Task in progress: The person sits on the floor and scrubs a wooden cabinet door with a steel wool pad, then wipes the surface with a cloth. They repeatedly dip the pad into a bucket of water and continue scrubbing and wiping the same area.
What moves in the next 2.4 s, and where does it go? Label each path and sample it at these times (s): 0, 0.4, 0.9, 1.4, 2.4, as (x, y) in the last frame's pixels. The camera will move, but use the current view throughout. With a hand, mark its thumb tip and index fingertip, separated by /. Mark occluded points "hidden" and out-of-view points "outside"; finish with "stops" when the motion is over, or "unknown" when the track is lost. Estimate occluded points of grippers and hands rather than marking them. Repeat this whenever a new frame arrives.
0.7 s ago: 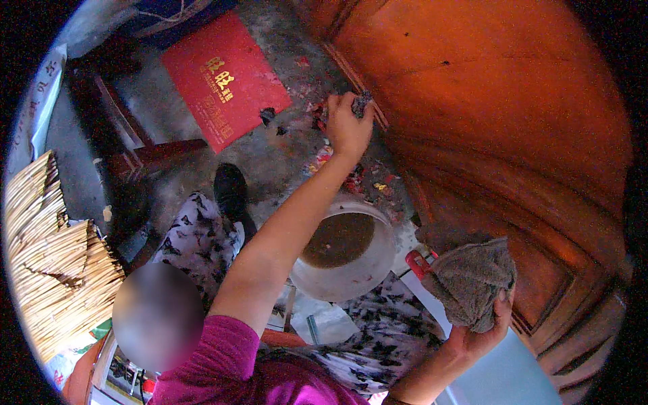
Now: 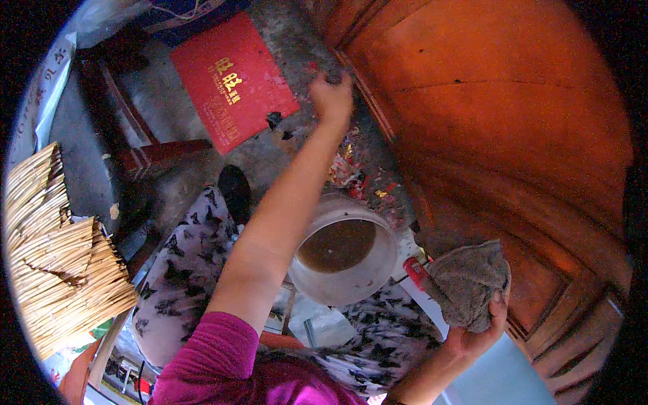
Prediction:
steel wool pad: (333, 78) (341, 81) (353, 92) (332, 76) (340, 69)
gray-brown cloth: (469, 285) (461, 283) (456, 281) (458, 293) (459, 285)
left hand: (343, 70)/(326, 70) (353, 77)/(338, 81) (367, 92)/(350, 92) (350, 73)/(335, 70) (345, 65)/(328, 61)
right hand: (497, 298)/(500, 262) (490, 297)/(496, 257) (486, 296)/(492, 259) (489, 311)/(496, 273) (490, 302)/(494, 266)

